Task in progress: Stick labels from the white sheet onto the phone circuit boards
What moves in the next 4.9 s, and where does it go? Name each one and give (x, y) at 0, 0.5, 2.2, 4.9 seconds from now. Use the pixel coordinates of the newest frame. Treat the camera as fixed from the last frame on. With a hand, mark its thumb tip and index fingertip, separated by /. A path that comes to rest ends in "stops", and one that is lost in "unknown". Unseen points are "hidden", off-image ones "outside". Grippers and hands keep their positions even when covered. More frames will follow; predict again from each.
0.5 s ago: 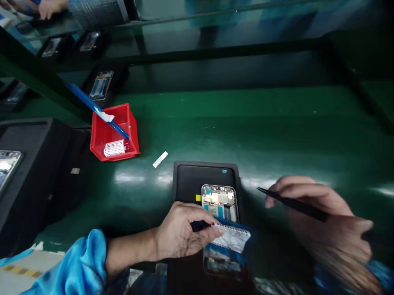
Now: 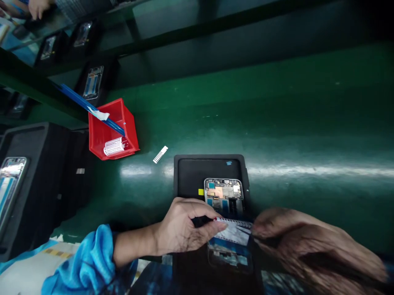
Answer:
black tweezers: (290, 220) (271, 242) (267, 244) (263, 239)

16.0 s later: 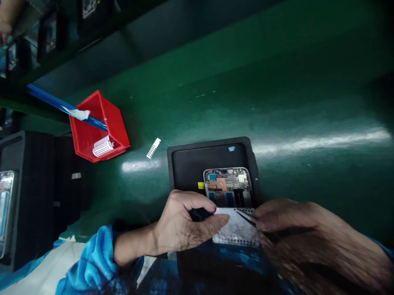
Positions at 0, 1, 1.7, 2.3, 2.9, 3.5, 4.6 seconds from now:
black tweezers: (268, 234) (270, 229) (293, 201) (313, 176) (319, 178) (320, 172) (326, 184)
left hand: (229, 219)/(212, 225) (230, 220)/(214, 224) (231, 224)/(215, 227) (231, 229)/(223, 230) (231, 229)/(221, 228) (230, 229)/(225, 231) (228, 228)/(223, 230)
right hand: (292, 247)/(274, 262) (283, 242)/(291, 262) unknown

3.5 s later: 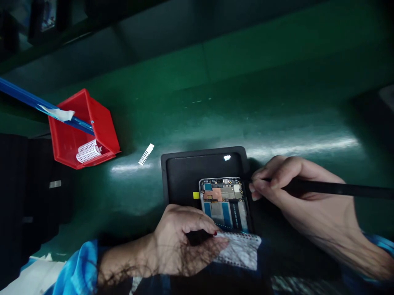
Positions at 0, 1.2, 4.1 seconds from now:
white label sheet with blue backing film: (238, 250) (238, 250) (213, 229)
black tweezers: (317, 188) (323, 200) outside
left hand: (228, 246)/(223, 248) (226, 245)/(220, 247) (210, 239)/(193, 213)
right hand: (251, 180)/(276, 193) (252, 186)/(269, 201) outside

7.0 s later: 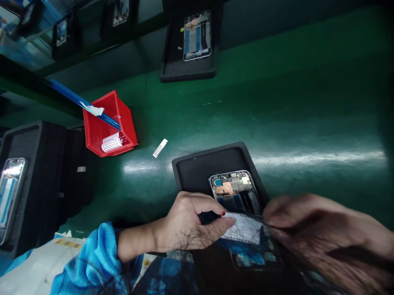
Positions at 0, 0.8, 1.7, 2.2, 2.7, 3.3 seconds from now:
white label sheet with blue backing film: (241, 229) (244, 229) (244, 230) (221, 231) (225, 217) (229, 211)
black tweezers: (289, 232) (319, 178) (314, 194) (296, 128) (287, 93) outside
black tray with phone assembly: (227, 206) (227, 206) (227, 206) (255, 128) (299, 8) (289, 1)
left hand: (234, 222)/(226, 226) (234, 226)/(231, 225) (234, 227)/(231, 225) (214, 221)/(207, 215) (214, 215)/(201, 199) (223, 210)/(210, 201)
right hand: (285, 240)/(295, 250) (253, 172)/(273, 181) (254, 176)/(266, 187) unknown

